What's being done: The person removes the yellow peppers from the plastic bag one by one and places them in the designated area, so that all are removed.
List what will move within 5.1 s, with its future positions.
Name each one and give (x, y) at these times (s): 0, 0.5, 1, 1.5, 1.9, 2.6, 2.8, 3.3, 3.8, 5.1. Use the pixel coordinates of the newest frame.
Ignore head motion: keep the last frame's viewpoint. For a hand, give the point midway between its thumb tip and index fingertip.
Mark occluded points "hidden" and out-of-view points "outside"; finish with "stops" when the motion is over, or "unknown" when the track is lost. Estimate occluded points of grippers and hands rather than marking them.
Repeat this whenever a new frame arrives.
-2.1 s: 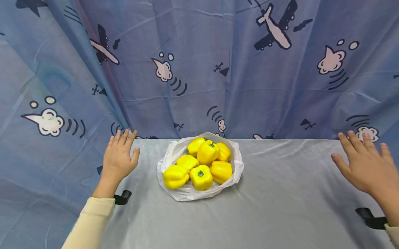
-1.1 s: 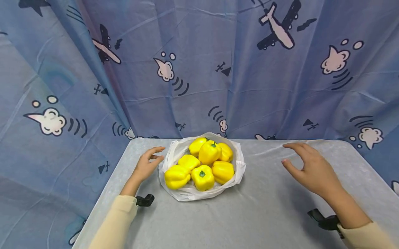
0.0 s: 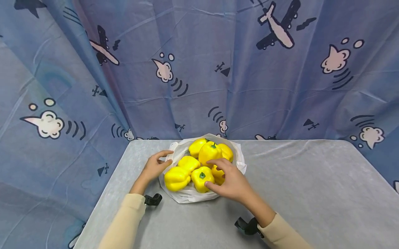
yellow bell pepper: (203, 179) (203, 179) (202, 179) (202, 179) (206, 178) (219, 168) (226, 164) (244, 155) (260, 153) (267, 160)
right hand: (212, 173) (206, 176) (205, 178) (205, 178) (209, 175) (223, 165) (230, 161) (248, 152) (264, 148) (272, 153)

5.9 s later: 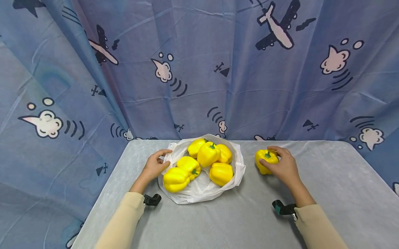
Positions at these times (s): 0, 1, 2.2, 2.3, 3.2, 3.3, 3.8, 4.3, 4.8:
yellow bell pepper: (176, 180) (176, 180) (176, 180) (176, 180) (176, 180) (177, 181) (176, 181) (177, 178) (186, 172)
right hand: (271, 154) (262, 148) (211, 161) (206, 164) (185, 180) (184, 180) (184, 178) (187, 175) (198, 170)

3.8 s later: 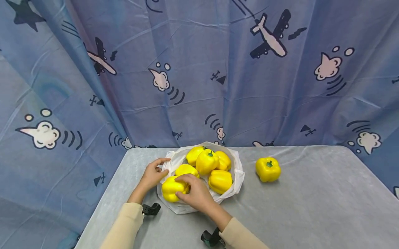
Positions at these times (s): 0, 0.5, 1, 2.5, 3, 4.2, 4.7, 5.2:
yellow bell pepper: (175, 189) (175, 186) (184, 179) (256, 147) (285, 148) (293, 167) (292, 167) (291, 173)
right hand: (182, 186) (185, 183) (195, 177) (268, 147) (296, 149) (304, 166) (302, 167) (300, 160)

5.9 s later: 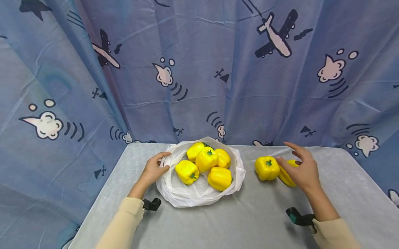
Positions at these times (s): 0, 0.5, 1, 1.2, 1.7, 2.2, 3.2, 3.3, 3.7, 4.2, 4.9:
yellow bell pepper: (207, 159) (207, 159) (207, 159) (207, 159) (207, 159) (207, 159) hidden hidden (212, 154) (219, 149) (236, 142)
right hand: (287, 149) (270, 142) (247, 142) (240, 143) (222, 149) (213, 151) unknown

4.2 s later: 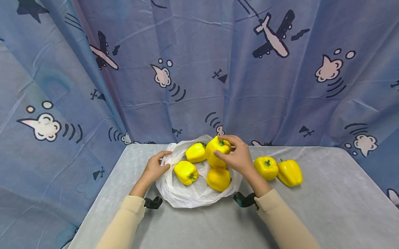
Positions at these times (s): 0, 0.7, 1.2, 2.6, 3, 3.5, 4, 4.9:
yellow bell pepper: (218, 149) (234, 142) (254, 140) (307, 153) (315, 159) (315, 166) (313, 169) (312, 168)
right hand: (223, 144) (241, 138) (261, 135) (315, 145) (322, 151) (322, 158) (318, 161) (321, 157)

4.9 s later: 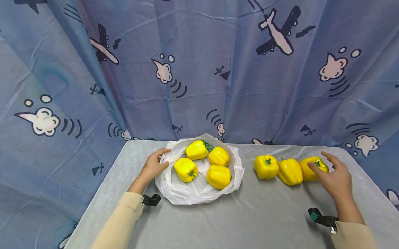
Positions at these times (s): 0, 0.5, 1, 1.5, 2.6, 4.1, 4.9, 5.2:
right hand: (322, 157) (319, 152) (305, 148) (285, 143) (242, 140) (198, 157) (188, 166) (189, 165)

